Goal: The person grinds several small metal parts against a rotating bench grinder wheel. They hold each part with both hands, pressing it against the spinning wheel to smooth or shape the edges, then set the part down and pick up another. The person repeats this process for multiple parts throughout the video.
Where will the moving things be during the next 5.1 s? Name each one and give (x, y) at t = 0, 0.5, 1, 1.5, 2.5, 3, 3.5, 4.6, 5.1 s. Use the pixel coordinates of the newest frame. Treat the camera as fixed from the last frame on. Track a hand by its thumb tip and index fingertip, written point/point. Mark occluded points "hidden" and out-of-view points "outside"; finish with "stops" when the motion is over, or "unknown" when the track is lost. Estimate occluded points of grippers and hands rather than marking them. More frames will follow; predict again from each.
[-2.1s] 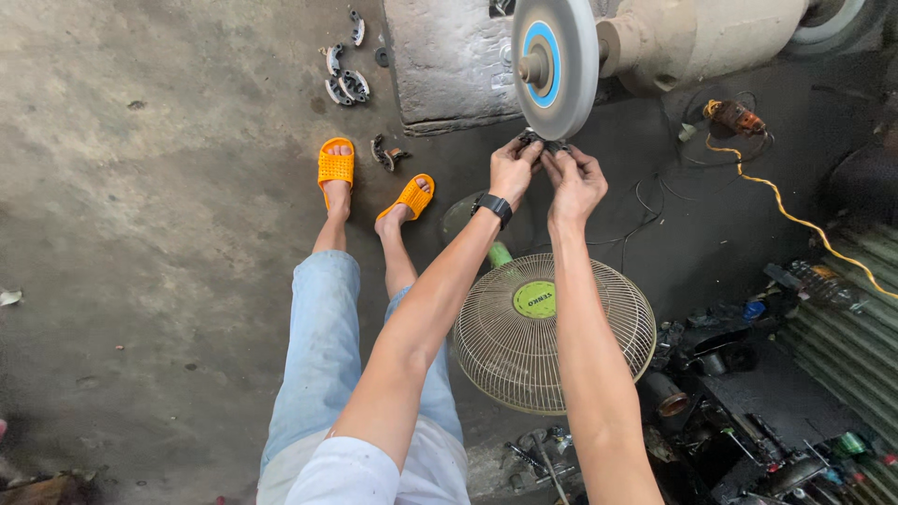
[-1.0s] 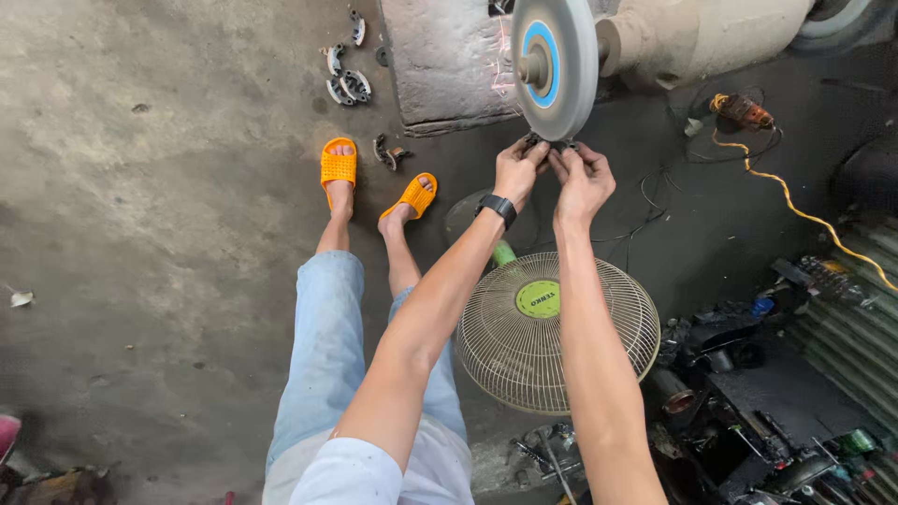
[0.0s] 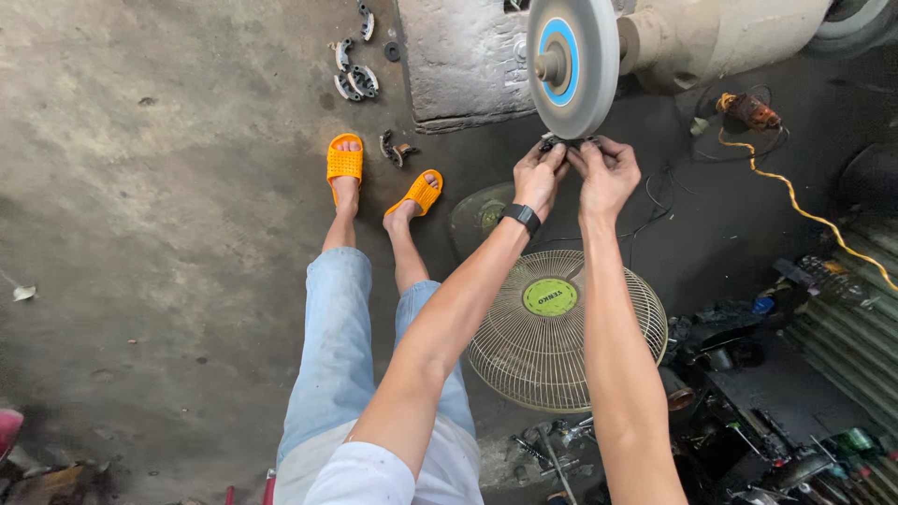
curved metal clutch shoe: (567, 142) (570, 141) (567, 141) (509, 200) (584, 127) (593, 154) (588, 124) (596, 133) (583, 157)
left hand: (563, 143)/(557, 137) (568, 144)/(561, 137) (565, 143)/(557, 138) (507, 204)/(505, 172) (484, 251)/(487, 242) (466, 265)/(470, 253) (440, 263)/(441, 253) (436, 268)/(439, 260) (426, 283)/(427, 272)
right hand: (586, 143)/(598, 140) (588, 141)/(599, 138) (586, 140)/(599, 136) (544, 204)/(527, 200) (591, 112)/(584, 108) (605, 144)/(601, 139) (593, 107)/(587, 102) (605, 121)/(600, 136) (597, 145)/(586, 137)

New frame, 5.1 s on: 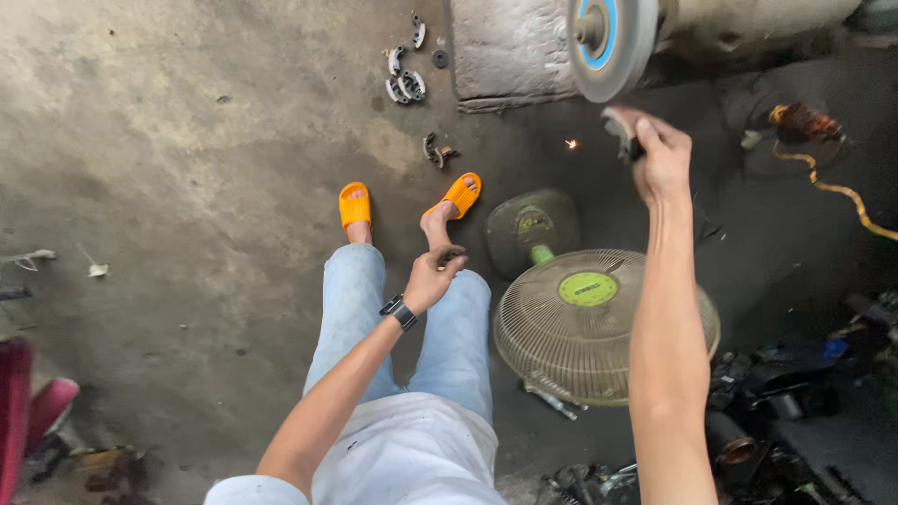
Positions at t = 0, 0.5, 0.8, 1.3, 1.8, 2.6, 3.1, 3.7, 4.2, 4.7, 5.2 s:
curved metal clutch shoe: (619, 133) (412, 208) (412, 120) (402, 96) (402, 96) hidden hidden hidden hidden hidden hidden
clutch shoe with orange lining: (448, 153) (448, 153) (451, 157) (455, 162) (453, 170) (380, 281) (498, 272) (613, 189) (616, 106) stops
clutch shoe with orange lining: (439, 160) (439, 160) hidden hidden hidden (374, 249) (467, 256) (520, 222) (461, 224) (453, 230) (451, 229)
clutch shoe with orange lining: (428, 146) (428, 146) (428, 148) (427, 152) (414, 182) (387, 244) (465, 251) (512, 220) (460, 238) (455, 247) (452, 246)
left hand: (460, 258)/(462, 249) (380, 241)/(383, 239) (401, 204)/(399, 192) (420, 165)/(419, 155) (422, 175)/(425, 170) (395, 250)/(392, 247) (485, 261)/(453, 224) (541, 221)/(534, 218) (484, 223)/(485, 218) (477, 224)/(480, 220) (476, 228)/(475, 216)
right hand: (633, 114)/(622, 107) (399, 203)/(402, 200) (403, 130)/(405, 121) (440, 163)/(444, 156) (449, 170)/(457, 179) (362, 280)/(372, 274) (481, 280)/(504, 250) (612, 192)/(618, 178) (616, 85)/(608, 85) (616, 91)/(606, 87) (625, 93)/(620, 82)

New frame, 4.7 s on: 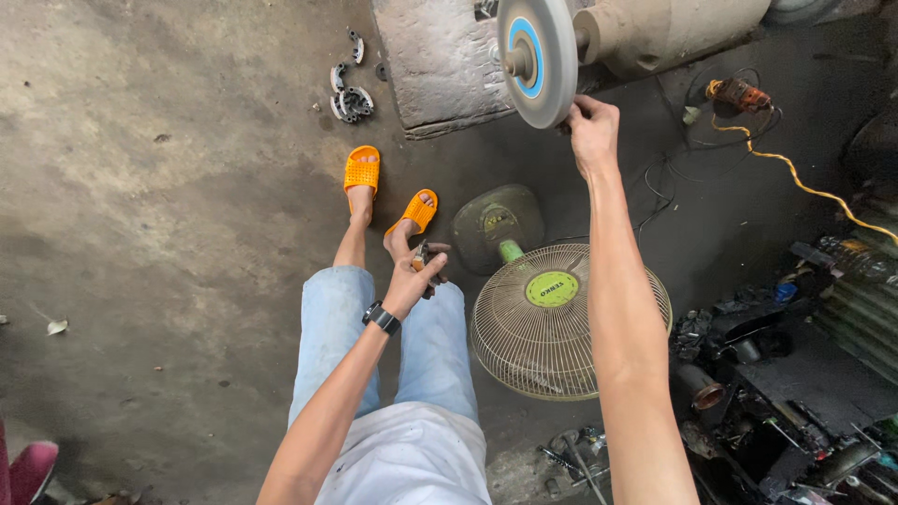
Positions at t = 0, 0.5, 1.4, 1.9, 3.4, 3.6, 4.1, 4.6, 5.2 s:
clutch shoe with orange lining: (568, 119) (572, 127) (569, 123) (575, 123) (577, 139) (564, 184) (543, 246) (541, 230) (568, 128)
clutch shoe with orange lining: (424, 261) (422, 258) (416, 259) (407, 261) (440, 251) (510, 259) (506, 231) (503, 213) (428, 257)
clutch shoe with orange lining: (428, 269) (425, 268) (422, 270) (413, 271) (446, 248) (514, 260) (509, 241) (503, 236) (432, 267)
left hand: (447, 253)/(449, 246) (446, 256)/(444, 242) (434, 259)/(440, 259) (423, 266)/(430, 265) (465, 250)/(449, 249) (518, 255)/(525, 227) (531, 232)/(522, 241) (529, 209)/(523, 211) (449, 253)/(436, 243)
right hand: (565, 106)/(555, 103) (574, 113)/(567, 102) (571, 106)/(561, 118) (575, 98)/(565, 95) (583, 132)/(575, 122) (584, 181)/(568, 168) (577, 250)/(562, 243) (561, 232)/(548, 231) (570, 112)/(566, 99)

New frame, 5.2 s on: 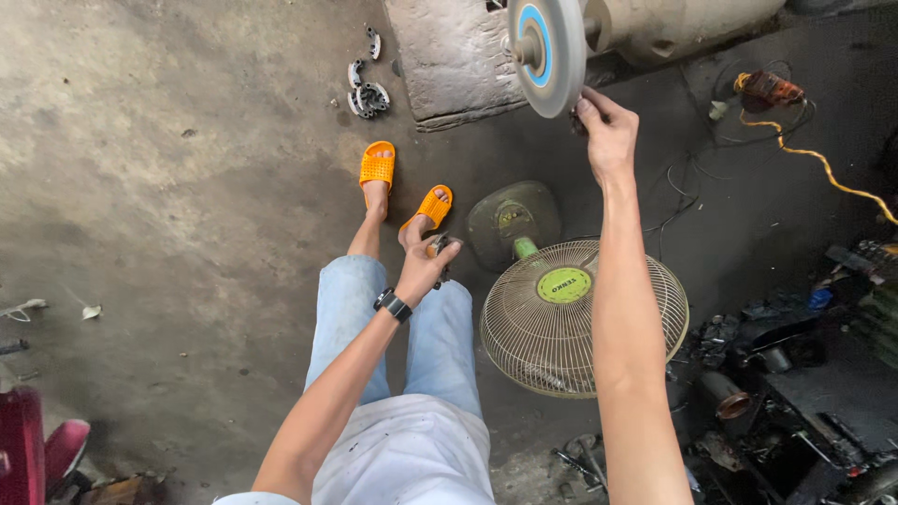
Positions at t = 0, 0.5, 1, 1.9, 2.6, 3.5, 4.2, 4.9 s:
clutch shoe with orange lining: (578, 116) (579, 114) (584, 120) (579, 115) (586, 142) (585, 123) (497, 224) hidden
clutch shoe with orange lining: (436, 248) (429, 238) (427, 240) (418, 237) (426, 240) (431, 237) (486, 254) (578, 172)
clutch shoe with orange lining: (441, 258) (433, 250) (432, 250) (423, 248) (432, 251) (433, 253) (480, 267) (481, 257)
left hand: (457, 244)/(446, 234) (447, 236)/(450, 235) (446, 239)/(449, 238) (438, 235)/(431, 219) (449, 239)/(442, 227) (430, 230)/(431, 220) (495, 234)/(484, 219) (513, 228)/(511, 227)
right hand: (581, 100)/(576, 87) (577, 88)/(571, 109) (589, 101)/(577, 103) (579, 94)/(571, 111) (600, 139)/(595, 125) (588, 111)/(581, 93) (507, 253)/(510, 241) (595, 173)/(586, 165)

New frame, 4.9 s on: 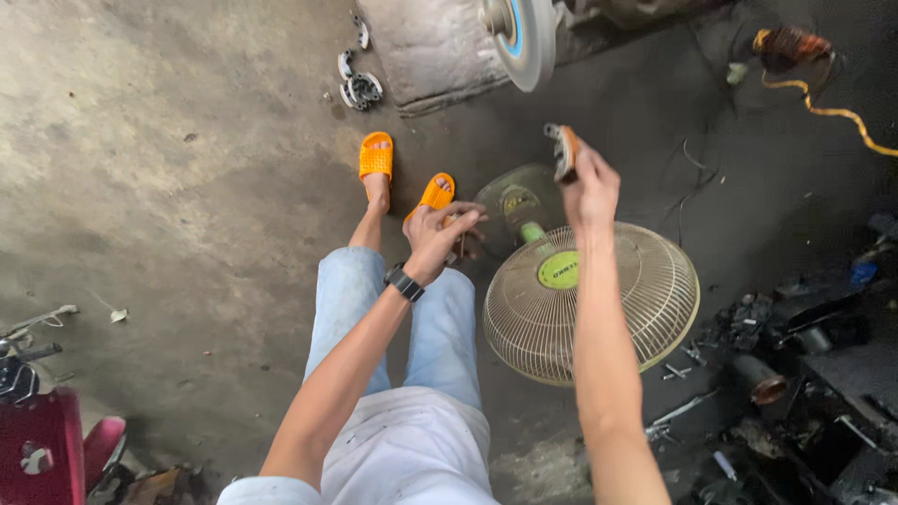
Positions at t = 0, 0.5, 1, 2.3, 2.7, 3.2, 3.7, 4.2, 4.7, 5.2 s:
clutch shoe with orange lining: (563, 150) (560, 81) (571, 85) (503, 244) (509, 236) (510, 218) (565, 90) (563, 85) (565, 80) (577, 125)
clutch shoe with orange lining: (457, 244) (412, 244) (415, 243) (466, 276) (465, 246) (468, 229) (430, 243) (420, 241) (412, 244) (422, 237)
left hand: (487, 212)/(488, 212) (426, 215)/(435, 208) (439, 225)/(439, 224) (492, 246)/(498, 243) (498, 225)/(496, 228) (496, 207)/(494, 209) (448, 214)/(446, 219) (443, 216)/(440, 220) (436, 219)/(435, 220) (450, 227)/(444, 206)
right hand: (580, 149)/(571, 142) (560, 59)/(552, 74) (574, 66)/(570, 59) (519, 233)/(512, 228) (527, 226)/(514, 239) (526, 218)/(518, 222) (570, 88)/(572, 74) (564, 64)/(554, 63) (567, 61)/(563, 52) (598, 120)/(584, 105)

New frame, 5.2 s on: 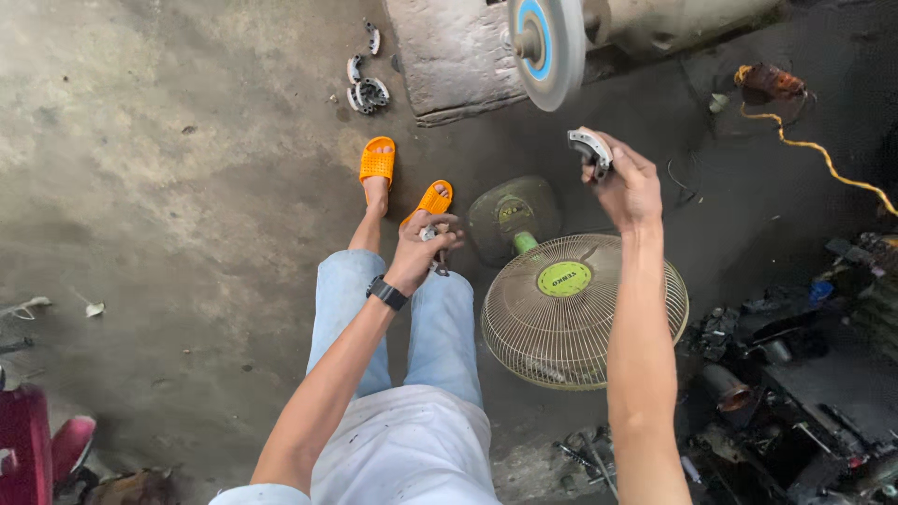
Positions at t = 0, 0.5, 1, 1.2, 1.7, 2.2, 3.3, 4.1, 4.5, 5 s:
clutch shoe with orange lining: (591, 150) (579, 109) (587, 129) (585, 176) (512, 234) (501, 241) (427, 230) (440, 234) (435, 233) (471, 244)
clutch shoe with orange lining: (436, 245) (432, 234) (441, 222) (460, 221) (500, 237) (553, 218) (578, 114) (593, 151) (585, 116) (576, 148)
left hand: (464, 238)/(459, 218) (448, 232)/(443, 226) (468, 224)/(456, 207) (487, 225)/(476, 199) (498, 205)/(519, 201) (532, 253)/(526, 215) (445, 238)/(453, 219) (462, 242)/(465, 219) (459, 240)/(452, 217) (491, 249)/(478, 230)
right hand: (611, 147)/(597, 132) (576, 94)/(570, 78) (600, 126)/(592, 108) (608, 177)/(591, 157) (518, 255)/(527, 228) (569, 223)/(558, 214) (578, 87)/(570, 104) (613, 150)/(598, 134) (588, 101)/(581, 90) (593, 143)/(581, 126)

